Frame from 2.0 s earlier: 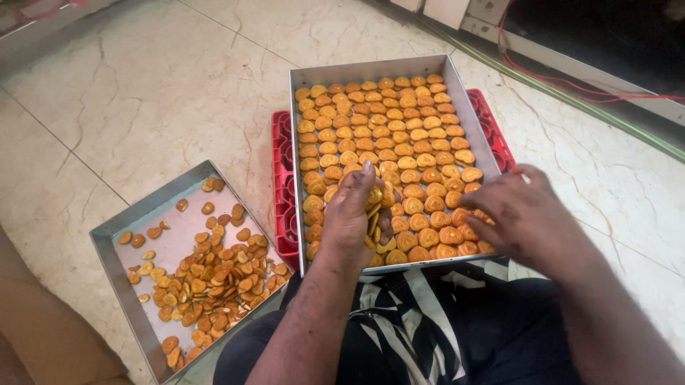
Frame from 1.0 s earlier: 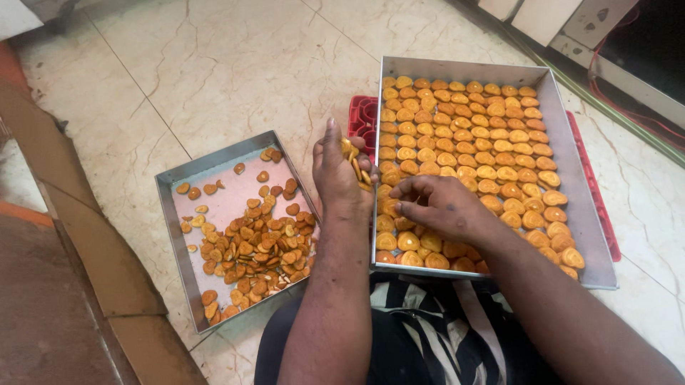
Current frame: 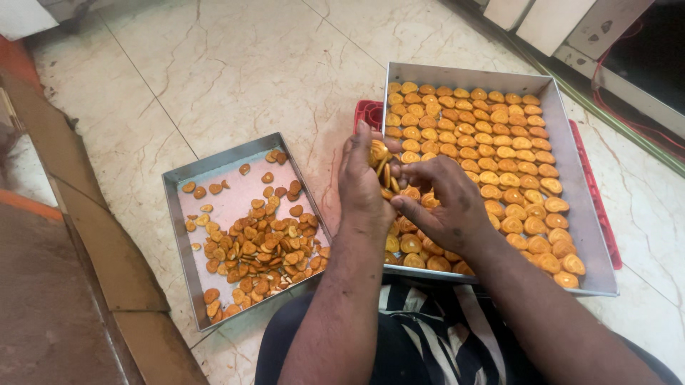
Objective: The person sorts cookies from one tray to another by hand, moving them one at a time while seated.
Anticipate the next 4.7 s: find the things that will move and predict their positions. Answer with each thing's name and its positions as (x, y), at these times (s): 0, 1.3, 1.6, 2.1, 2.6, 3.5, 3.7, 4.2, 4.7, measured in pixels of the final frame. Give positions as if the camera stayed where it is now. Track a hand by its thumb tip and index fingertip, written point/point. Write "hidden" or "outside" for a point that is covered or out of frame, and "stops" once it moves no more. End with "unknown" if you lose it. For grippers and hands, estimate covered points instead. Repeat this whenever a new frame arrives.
handful of golden cookies: (382, 168) (366, 165) (369, 164) (368, 166) (384, 167) stops
round golden cookie: (390, 195) (416, 186) (410, 219) (411, 222) hidden hidden hidden hidden hidden
round golden cookie: hidden hidden hidden (379, 186) (394, 189) (445, 161) (434, 179) (428, 222) (426, 216)
left hand: (356, 126)/(373, 137) (339, 134)/(356, 139) (341, 132)/(357, 138) (339, 135)/(356, 142) (356, 134)/(370, 143) (355, 134)/(369, 141) (353, 132)/(367, 138) (355, 133)/(368, 139) (361, 134)/(373, 140)
right hand: (395, 201)/(404, 172) (415, 192)/(416, 181) (414, 219)/(415, 208) (412, 221)/(416, 211) (406, 196)/(408, 189) (444, 167)/(450, 149) (444, 180)/(452, 167) (436, 220)/(428, 214) (434, 225)/(426, 217)

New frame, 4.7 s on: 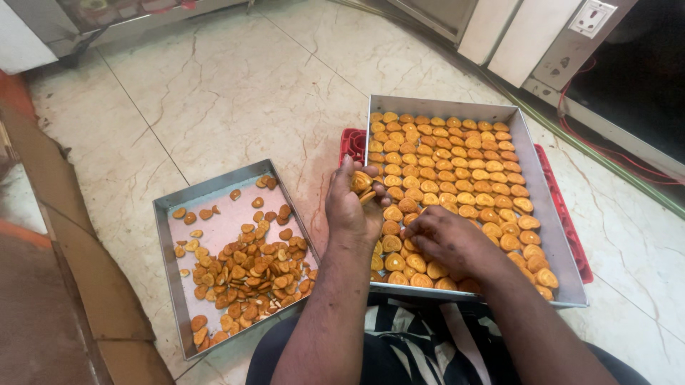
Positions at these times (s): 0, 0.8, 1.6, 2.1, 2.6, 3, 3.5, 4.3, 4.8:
handful of golden cookies: (363, 186) hidden (396, 212) (396, 213) (395, 214) (387, 210) (395, 218) (406, 220) (403, 219)
round golden cookie: hidden (414, 213) (443, 217) (430, 235) (431, 248) (428, 249) hidden hidden hidden
round golden cookie: hidden hidden hidden hidden hidden hidden (400, 234) (455, 215) (453, 244)
left hand: (343, 160)/(355, 165) (404, 176)/(410, 198) (394, 179)/(393, 192) (389, 178)/(392, 191) (390, 178)/(391, 193) (371, 178)/(387, 189) (371, 181)/(388, 190) (397, 185)/(403, 196) (394, 181)/(399, 192)
right hand: (415, 242)/(408, 236) (418, 226)/(423, 208) (449, 224)/(445, 211) (440, 241)/(435, 230) (440, 246)/(435, 237) (435, 250)/(427, 236) (429, 257)/(414, 233) (467, 229)/(462, 214) (460, 244)/(448, 234)

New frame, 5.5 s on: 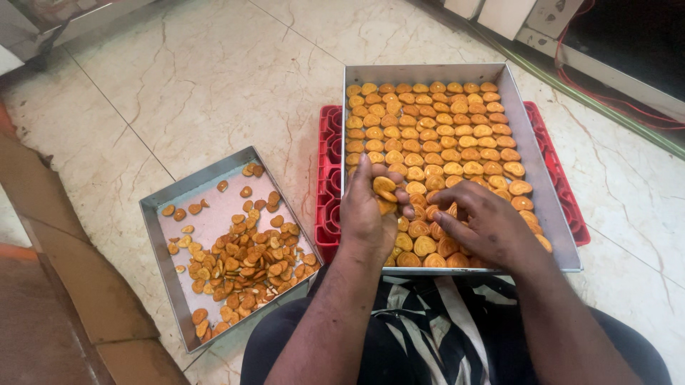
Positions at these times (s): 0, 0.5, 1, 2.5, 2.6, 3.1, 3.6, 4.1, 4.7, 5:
handful of golden cookies: (385, 195) (395, 196) (404, 197) hidden hidden hidden (398, 209) hidden hidden hidden
round golden cookie: hidden hidden hidden (463, 201) (498, 187) (494, 227) (489, 229) hidden hidden hidden
round golden cookie: hidden hidden hidden hidden hidden hidden hidden hidden (427, 229) (503, 191)
left hand: (357, 158)/(382, 169) (422, 174)/(420, 188) (401, 165)/(402, 176) (425, 176)/(444, 182) (419, 169)/(434, 179) (429, 175)/(428, 182) (366, 164)/(398, 172) (397, 172)/(425, 181) (398, 169)/(428, 188) (423, 173)/(432, 192)
right hand: (436, 220)/(437, 206) (426, 236)/(425, 203) (486, 207)/(480, 196) (466, 214)/(467, 199) (499, 201)/(503, 191) (501, 226)/(496, 215) (496, 225)/(488, 216) (425, 241)/(423, 213) (435, 239)/(435, 221) (510, 195)/(503, 188)

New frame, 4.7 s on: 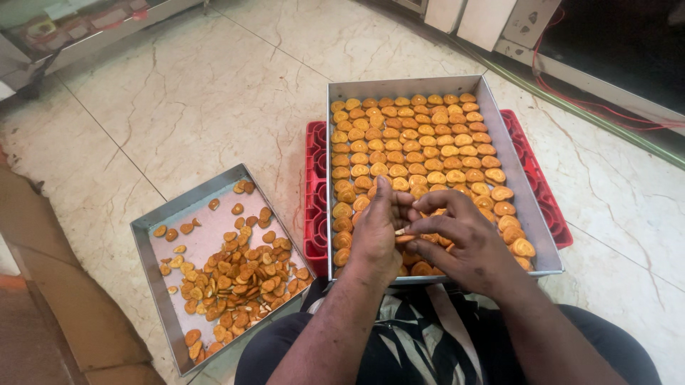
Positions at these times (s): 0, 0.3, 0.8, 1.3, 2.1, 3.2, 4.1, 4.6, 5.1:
round golden cookie: (406, 238) (479, 198) (496, 229) (493, 233) hidden hidden hidden hidden hidden
round golden cookie: hidden (402, 235) (403, 235) (400, 230) (500, 188) (519, 230) hidden hidden hidden
left hand: (377, 181)/(407, 198) (400, 183)/(410, 202) (405, 185)/(410, 200) (367, 178)/(401, 195) (407, 186)/(429, 192) (423, 191)/(424, 197) (228, 268)/(191, 272) (267, 267)/(231, 245) (277, 251)/(263, 233)
right hand: (414, 247)/(413, 230) (485, 202)/(479, 196) (504, 224)/(500, 220) (495, 228)/(491, 216) (505, 191)/(508, 185) (527, 232)/(526, 227) (395, 260)/(390, 246) (400, 258)/(399, 241) (393, 261)/(392, 242)

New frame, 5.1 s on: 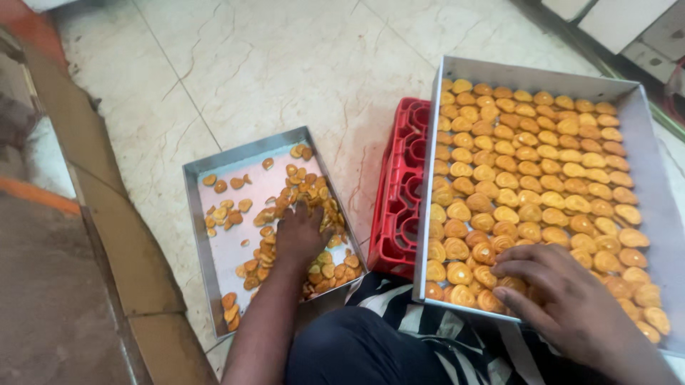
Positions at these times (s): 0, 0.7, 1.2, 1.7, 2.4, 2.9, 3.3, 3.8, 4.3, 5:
handful of golden cookies: hidden hidden hidden (540, 264) (418, 189) (421, 199) (414, 195) (415, 196) (413, 197) (421, 198)
round golden cookie: hidden hidden hidden hidden hidden (516, 199) (455, 201) (441, 226) (439, 228) hidden
left hand: (332, 232)/(319, 208) (249, 188)/(237, 189) (242, 183)/(237, 187) (530, 190)/(516, 188) (421, 162)/(412, 163) (408, 161)/(404, 163) (391, 157)/(393, 161) (391, 159)/(394, 164) (388, 158)/(393, 163) (399, 160)/(406, 168)
right hand: (502, 296)/(501, 270) (511, 294)/(511, 275) (516, 299)/(520, 277) (517, 307)/(540, 278) (554, 285)/(553, 271) (507, 207)/(509, 191) (468, 209)/(465, 194) (448, 225)/(442, 213) (447, 225)/(443, 205) (488, 212)/(480, 197)

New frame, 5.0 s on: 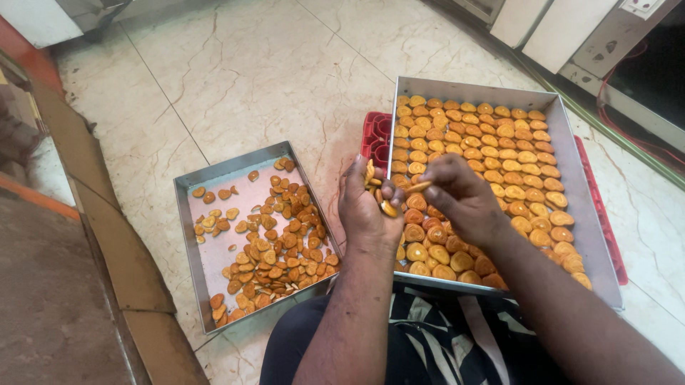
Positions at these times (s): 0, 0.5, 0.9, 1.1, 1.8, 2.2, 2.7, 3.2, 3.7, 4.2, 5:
handful of golden cookies: (378, 188) (371, 187) (367, 186) (384, 184) (399, 190) (400, 189) (386, 180) (396, 184) (389, 185) (386, 187) (417, 191)
round golden cookie: (417, 187) (417, 212) (417, 215) hidden hidden hidden hidden hidden hidden hidden hidden
round golden cookie: hidden hidden hidden hidden (440, 170) (396, 175) hidden hidden hidden hidden hidden
round golden cookie: hidden hidden hidden hidden hidden hidden hidden (450, 151) (447, 198) (436, 209) hidden
left hand: (356, 157)/(364, 165) (347, 157)/(353, 161) (343, 159)/(356, 161) (358, 155)/(377, 156) (387, 153)/(393, 158) (375, 153)/(403, 157) (364, 157)/(387, 152) (375, 153)/(392, 155) (365, 155)/(381, 153) (361, 158)/(377, 155) (398, 160)/(419, 167)
right hand: (425, 191)/(419, 180) (419, 212)/(415, 202) (418, 216)/(414, 200) (424, 191)/(426, 171) (451, 168)/(440, 160) (439, 175)/(437, 164) (387, 192)/(382, 166) (463, 152)/(455, 148) (450, 203)/(441, 187) (439, 208)/(437, 201) (426, 179)/(425, 167)

